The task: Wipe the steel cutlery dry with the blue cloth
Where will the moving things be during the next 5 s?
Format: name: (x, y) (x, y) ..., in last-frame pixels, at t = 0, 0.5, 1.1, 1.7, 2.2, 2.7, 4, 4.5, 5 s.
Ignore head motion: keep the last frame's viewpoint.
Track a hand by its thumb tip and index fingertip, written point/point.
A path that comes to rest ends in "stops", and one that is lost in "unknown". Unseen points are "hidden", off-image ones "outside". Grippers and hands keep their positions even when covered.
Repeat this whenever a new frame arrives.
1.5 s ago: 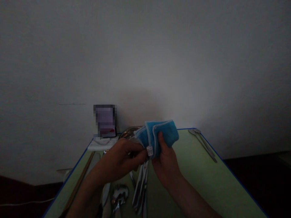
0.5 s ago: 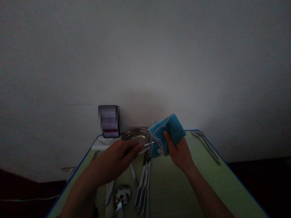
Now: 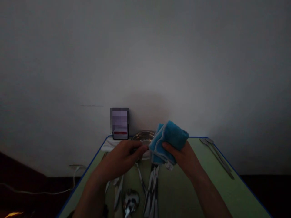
blue cloth: (168, 142) (163, 141) (162, 136) (164, 133) (168, 129) (181, 126) (184, 136) (189, 160) (182, 131)
steel spoon: (150, 146) (146, 141) (144, 141) (149, 140) (156, 144) (155, 137) (164, 146) (169, 153) (164, 140)
left hand: (149, 148)/(142, 159) (143, 139)/(137, 142) (143, 140)/(138, 143) (143, 143)/(139, 144) (148, 148)/(151, 151) (138, 145)/(139, 134) (159, 154)/(162, 145) (160, 158)/(163, 155) (156, 146)/(155, 142)
right hand: (164, 142)/(162, 137) (160, 141)/(158, 140) (158, 136)/(156, 134) (162, 131)/(160, 135) (165, 127)/(165, 124) (176, 129)/(174, 119) (183, 137)/(178, 128) (190, 156)/(181, 143) (184, 127)/(177, 133)

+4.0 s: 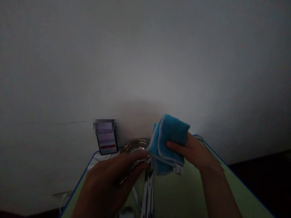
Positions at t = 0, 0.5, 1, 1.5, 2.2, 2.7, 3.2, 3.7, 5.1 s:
blue cloth: (168, 142) (175, 165) (166, 137) (163, 134) (160, 131) (152, 140) (155, 142) (152, 142) (160, 135)
steel spoon: (148, 157) (153, 163) (147, 150) (147, 151) (148, 151) (142, 156) (144, 163) (142, 169) (148, 164)
left hand: (144, 166)/(146, 155) (144, 172)/(148, 166) (138, 160)/(139, 154) (148, 153)/(146, 145) (144, 162)/(142, 160) (142, 162)/(138, 160) (144, 167)/(141, 165) (138, 179)/(136, 189) (141, 178)/(139, 188)
right hand: (167, 143)/(162, 134) (176, 161)/(167, 150) (167, 133)/(162, 139) unknown

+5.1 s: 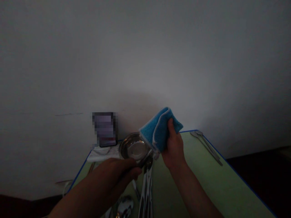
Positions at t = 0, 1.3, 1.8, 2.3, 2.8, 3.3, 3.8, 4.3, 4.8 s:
blue cloth: (160, 129) (141, 174) (162, 165) (161, 162) (160, 135) (163, 132) (165, 128) (148, 137) (157, 133)
steel spoon: (147, 157) (138, 146) (135, 143) (151, 143) (139, 136) (143, 146) (145, 147) (148, 140) (137, 155)
left hand: (139, 171)/(137, 180) (134, 146)/(134, 143) (96, 129)/(100, 132) (143, 143)/(146, 144) (140, 139)/(137, 135) (136, 159)/(141, 156) (138, 155)/(141, 159) (141, 151)/(142, 161) (130, 162)/(132, 169)
right hand: (171, 119)/(163, 121) (134, 158)/(134, 160) (155, 155)/(156, 159) (156, 153)/(156, 158) (162, 123)/(158, 125) (165, 123)/(164, 120) (174, 119)/(172, 133) (160, 125)/(153, 128) (165, 122)/(160, 130)

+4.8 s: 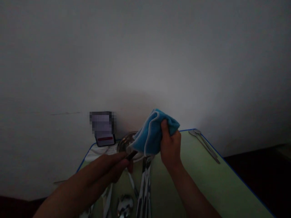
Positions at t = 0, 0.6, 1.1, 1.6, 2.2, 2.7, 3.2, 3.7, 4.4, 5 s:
blue cloth: (154, 132) (151, 134) (156, 131) (143, 149) (137, 165) (153, 171) (163, 168) (155, 167) stops
steel spoon: (134, 154) (137, 151) (141, 148) (127, 138) (128, 138) (130, 144) (128, 144) (169, 150) (198, 147) (199, 144)
left hand: (126, 161)/(129, 168) (133, 160)/(137, 161) (138, 156)/(140, 159) (124, 144)/(126, 149) (122, 137)/(126, 138) (109, 132)/(111, 136) (98, 129)/(100, 132) (143, 136)/(146, 137) (195, 152)/(191, 145) (201, 144)/(191, 134)
right hand: (162, 121)/(157, 129) (160, 121)/(155, 124) (165, 122)/(159, 130) (143, 133)/(141, 140) (130, 150)/(127, 150) (142, 155)/(140, 159) (154, 158)/(153, 159) (189, 158)/(170, 164) (205, 154)/(199, 148) (206, 142)/(205, 136)

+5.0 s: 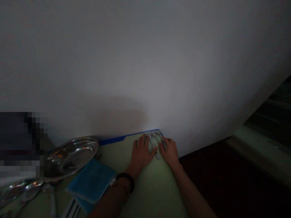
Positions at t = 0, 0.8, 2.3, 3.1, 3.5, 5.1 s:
right hand: (161, 144)/(162, 138) (161, 144)/(161, 140) (160, 146)/(157, 142) (163, 145)/(161, 141) stops

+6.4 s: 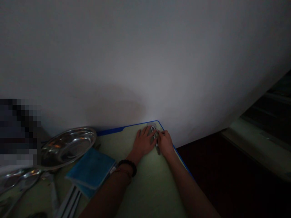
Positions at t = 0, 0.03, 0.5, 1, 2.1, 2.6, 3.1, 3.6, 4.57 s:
blue cloth: (92, 172) (92, 172) (92, 172) (92, 172) (89, 178) (93, 176) (99, 170) (99, 171) (97, 173)
steel spoon: (156, 141) (156, 141) (158, 138) (156, 136) (145, 147) stops
left hand: (156, 139)/(156, 130) (156, 139)/(156, 131) (156, 137)/(155, 129) (155, 136)/(154, 129) outside (5, 217)/outside (11, 206)/(27, 192) outside/(0, 205) (3, 209)/(5, 210)
right hand: (160, 137)/(158, 131) (160, 137)/(158, 130) (163, 136)/(160, 130) (162, 134)/(161, 129) (72, 194)/(87, 171) (81, 185)/(88, 171) (90, 174)/(94, 168) (88, 176)/(94, 169) (87, 177)/(93, 170)

